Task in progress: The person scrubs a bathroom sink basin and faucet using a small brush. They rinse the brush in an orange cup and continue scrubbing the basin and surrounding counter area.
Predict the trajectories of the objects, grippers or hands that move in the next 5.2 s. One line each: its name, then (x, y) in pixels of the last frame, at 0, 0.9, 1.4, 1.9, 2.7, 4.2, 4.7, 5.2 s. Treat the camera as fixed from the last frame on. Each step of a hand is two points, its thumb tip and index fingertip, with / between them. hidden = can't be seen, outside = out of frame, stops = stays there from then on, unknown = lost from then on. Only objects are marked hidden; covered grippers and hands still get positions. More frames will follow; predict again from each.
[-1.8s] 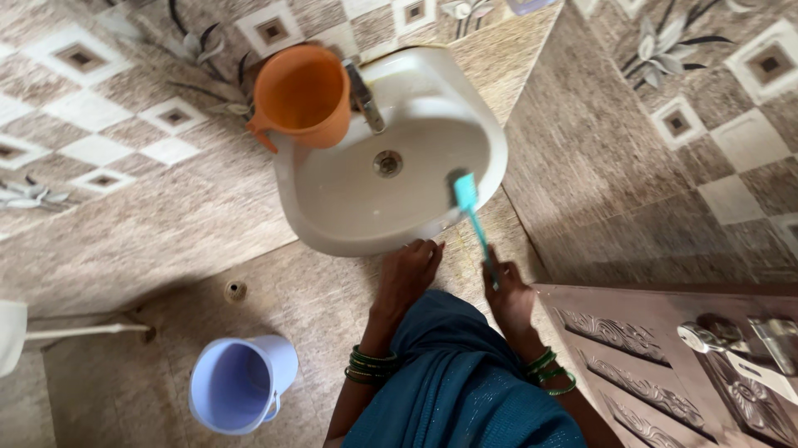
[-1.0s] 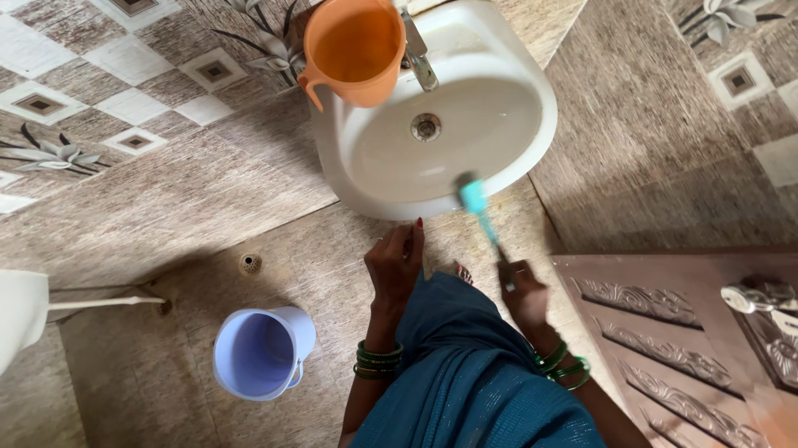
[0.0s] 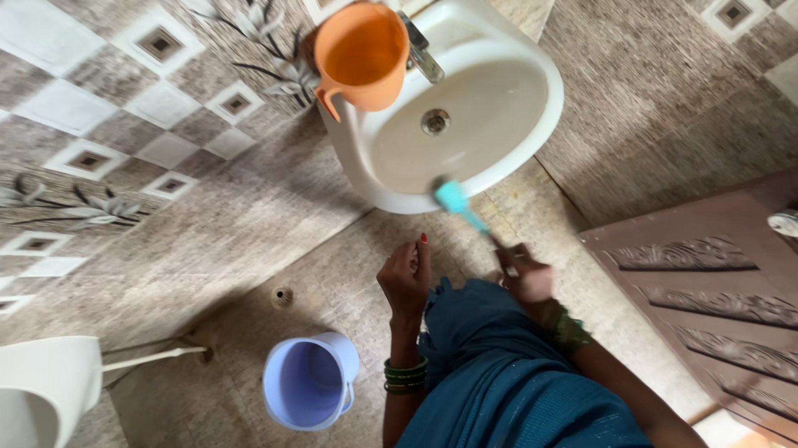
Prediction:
teal scrub brush: (473, 220) (561, 170) (519, 197) (472, 221) (462, 223) (432, 215) (336, 148) (324, 117)
left hand: (423, 243)/(421, 247) (431, 240)/(428, 245) (433, 244)/(430, 250) (452, 239)/(449, 245) (446, 242)/(444, 251) (410, 258)/(409, 264) (392, 262)/(392, 271) (379, 254)/(380, 264)
right hand: (498, 266)/(494, 239) (563, 205)/(573, 193) (534, 236)/(540, 214) (500, 258)/(496, 243) (494, 268)/(491, 249) (484, 224)/(451, 215) (368, 165)/(355, 148) (348, 158)/(335, 139)

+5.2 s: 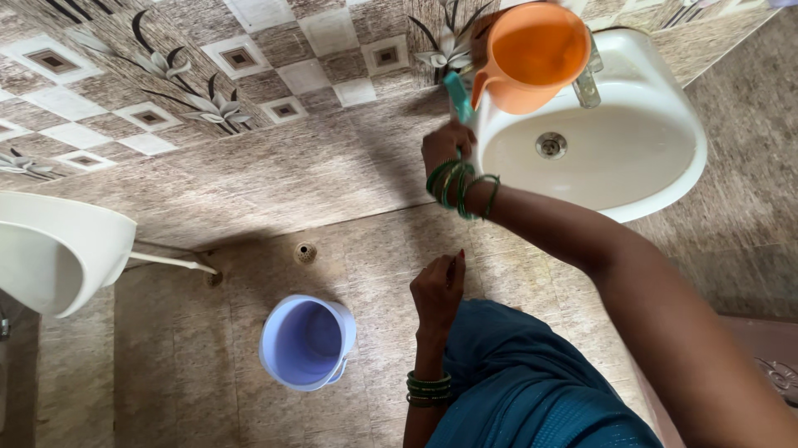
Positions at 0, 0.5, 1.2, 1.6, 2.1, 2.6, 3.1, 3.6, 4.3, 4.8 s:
teal scrub brush: (461, 106) (474, 106) (647, 65) (721, 120) (623, 144) (563, 186) (631, 168) (636, 169) (607, 162) (564, 178)
orange plastic mug: (535, 56) (559, 151) (597, 132) (615, 143) (591, 111) (563, 71) (663, 47) (698, 19) (651, 32) (648, 42)
left hand: (461, 255)/(457, 265) (499, 214)/(468, 193) (607, 150)/(599, 119) (564, 148)/(566, 139) (523, 133)/(512, 125) (509, 108)/(494, 103) (581, 70)/(566, 61) (645, 49)/(619, 36) (642, 65)/(602, 78) (648, 74)/(598, 87)
right hand: (465, 153)/(460, 129) (490, 129)/(487, 110) (682, 99)/(671, 74) (742, 152)/(749, 128) (628, 172)/(640, 163) (580, 206)/(577, 190) (643, 194)/(645, 174) (658, 194)/(653, 173) (641, 194)/(643, 181) (582, 194)/(586, 182)

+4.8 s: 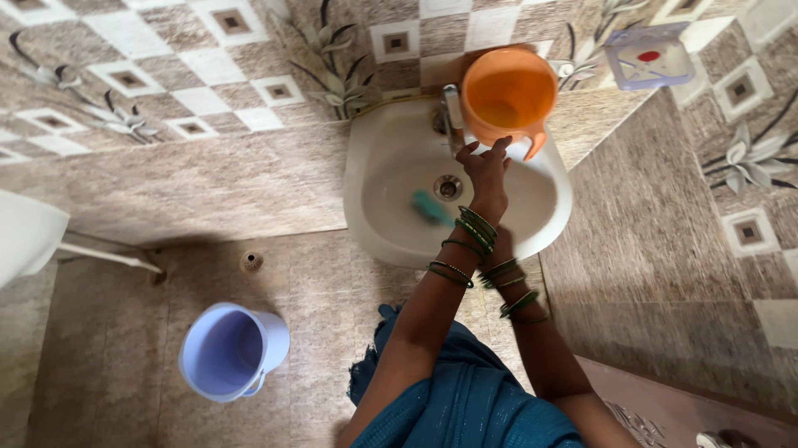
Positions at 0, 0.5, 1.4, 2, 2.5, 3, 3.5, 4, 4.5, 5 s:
teal scrub brush: (446, 220) (427, 145) (359, 180) (353, 181) (355, 166) (346, 123) (358, 235) (355, 200) (361, 250) (377, 285)
left hand: (508, 135)/(475, 139) (369, 160)/(354, 150) (306, 197)/(310, 194) (315, 203)/(319, 201) (323, 212)/(324, 209) (319, 212)/(321, 211) (303, 210)/(300, 206) (308, 213)/(306, 209) (307, 208)/(306, 203) (294, 218)/(291, 215)
right hand: (460, 238)/(466, 227) (434, 171)/(435, 158) (392, 188)/(381, 183) (378, 192)/(380, 188) (372, 178)/(382, 177) (363, 139)/(371, 144) (370, 248)/(385, 243) (374, 217)/(376, 209) (387, 283)/(379, 257) (414, 329)/(393, 300)

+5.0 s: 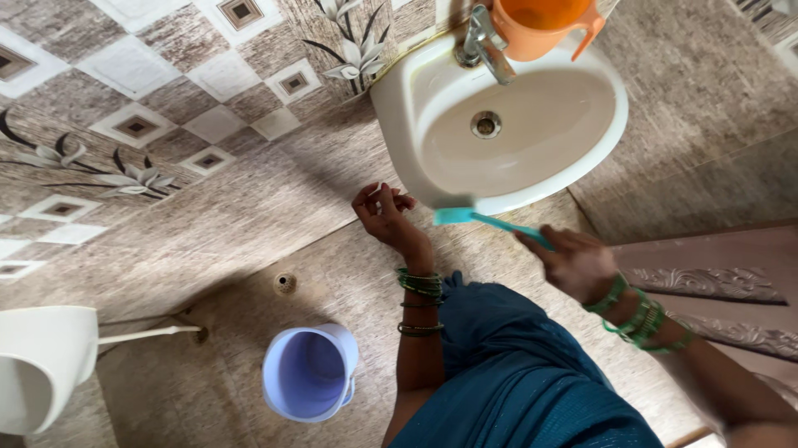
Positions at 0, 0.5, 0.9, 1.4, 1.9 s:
teal scrub brush: (491, 221) (448, 216) (557, 215) (484, 219) (508, 218)
left hand: (384, 187)/(377, 186) (404, 210)/(395, 209) (438, 214)/(428, 210) (432, 234)/(422, 231) (412, 222)/(396, 219)
right hand: (548, 247)/(518, 227) (492, 238)/(469, 221) (593, 248)/(591, 235) (511, 249)/(504, 228) (543, 242)/(532, 226)

